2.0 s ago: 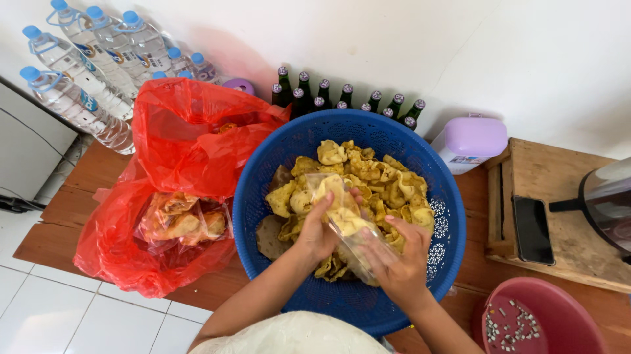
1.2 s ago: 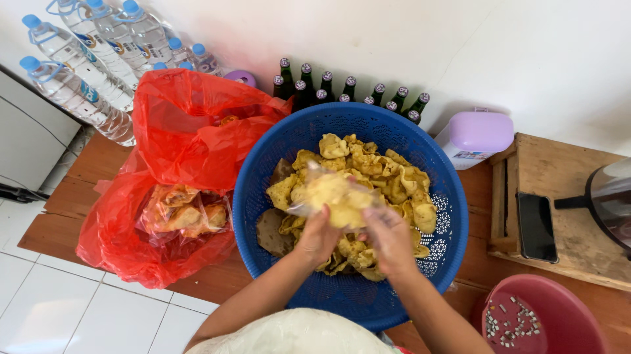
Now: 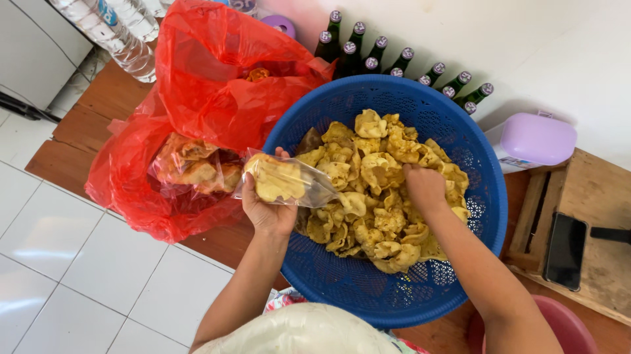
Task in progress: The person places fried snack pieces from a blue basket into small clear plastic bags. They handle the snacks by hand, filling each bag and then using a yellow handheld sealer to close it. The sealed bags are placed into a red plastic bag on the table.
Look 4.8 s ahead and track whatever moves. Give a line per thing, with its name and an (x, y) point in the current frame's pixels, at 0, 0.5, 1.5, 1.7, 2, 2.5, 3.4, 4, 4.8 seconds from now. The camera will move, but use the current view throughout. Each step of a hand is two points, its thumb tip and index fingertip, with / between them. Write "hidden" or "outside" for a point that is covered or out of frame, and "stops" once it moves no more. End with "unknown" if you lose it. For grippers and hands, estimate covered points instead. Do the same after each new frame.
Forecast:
small clear plastic bag of fried snacks: (287, 182) (289, 175) (283, 168) (281, 168) (285, 169) (288, 173) (306, 197) (321, 190) (338, 203)
yellow fried snack piece: hidden hidden hidden hidden hidden (340, 211) (352, 189) (378, 246) (377, 240)
left hand: (246, 172)/(268, 153) (240, 167)/(271, 150) (238, 160)/(267, 143) (238, 160)/(268, 143) (242, 158)/(272, 142) (251, 158)/(277, 143) (285, 175)/(315, 164) (292, 168)/(321, 158) (315, 177)/(337, 177)
right hand: (413, 177)/(411, 174) (344, 205)/(352, 190) (388, 212)/(369, 185) (353, 207)/(346, 185) (338, 205)/(331, 199) (354, 201)/(349, 191) (352, 192)/(354, 178) (397, 241)/(388, 236) (389, 258)/(383, 238)

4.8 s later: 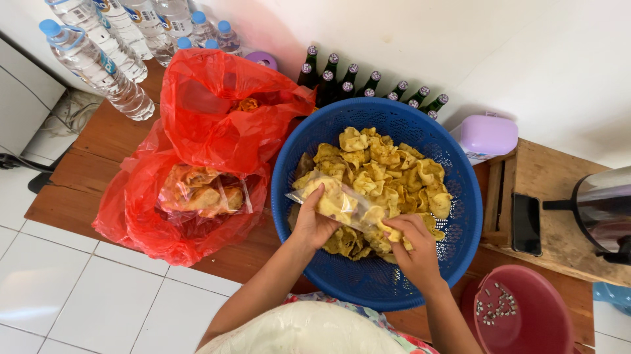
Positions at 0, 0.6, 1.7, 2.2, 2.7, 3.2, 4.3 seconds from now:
small clear plastic bag of fried snacks: (340, 205) (348, 213) (362, 224) (361, 261) (354, 247) (355, 258) (356, 238)
yellow fried snack piece: (381, 227) (363, 216) hidden hidden hidden hidden hidden
left hand: (319, 184)/(336, 183) (334, 191)/(347, 192) (337, 218)/(365, 260) (366, 222)/(370, 211) (359, 198)/(359, 202) (355, 207)/(357, 207) (369, 211)/(364, 197)
right hand: (392, 240)/(385, 224) (376, 238)/(364, 230) (393, 222)/(393, 216) (381, 226)/(380, 220) (391, 221)/(398, 221) (385, 225)/(389, 223) (395, 225)/(402, 221)

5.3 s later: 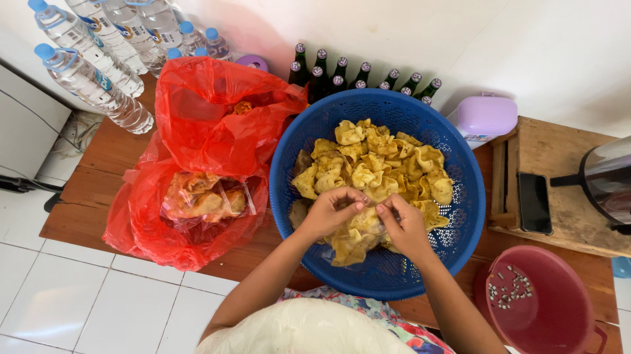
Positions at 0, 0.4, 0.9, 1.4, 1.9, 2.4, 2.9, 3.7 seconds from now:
small clear plastic bag of fried snacks: (357, 234) (355, 227) (357, 238) (358, 240) (361, 229) (369, 223) (371, 223) (351, 234)
left hand: (363, 205)/(364, 204) (350, 191)/(346, 195) (358, 211)/(348, 211) (347, 209)/(337, 213) (352, 215)/(347, 188) (365, 245)/(368, 212) (367, 239)/(369, 213) (328, 195)/(356, 197)
right hand: (379, 208)/(382, 213) (376, 216)/(385, 217) (377, 217)/(368, 208) (380, 219)/(375, 210) (388, 212)/(382, 205) (385, 212)/(385, 200) (382, 202)/(375, 198) (425, 225)/(422, 227)

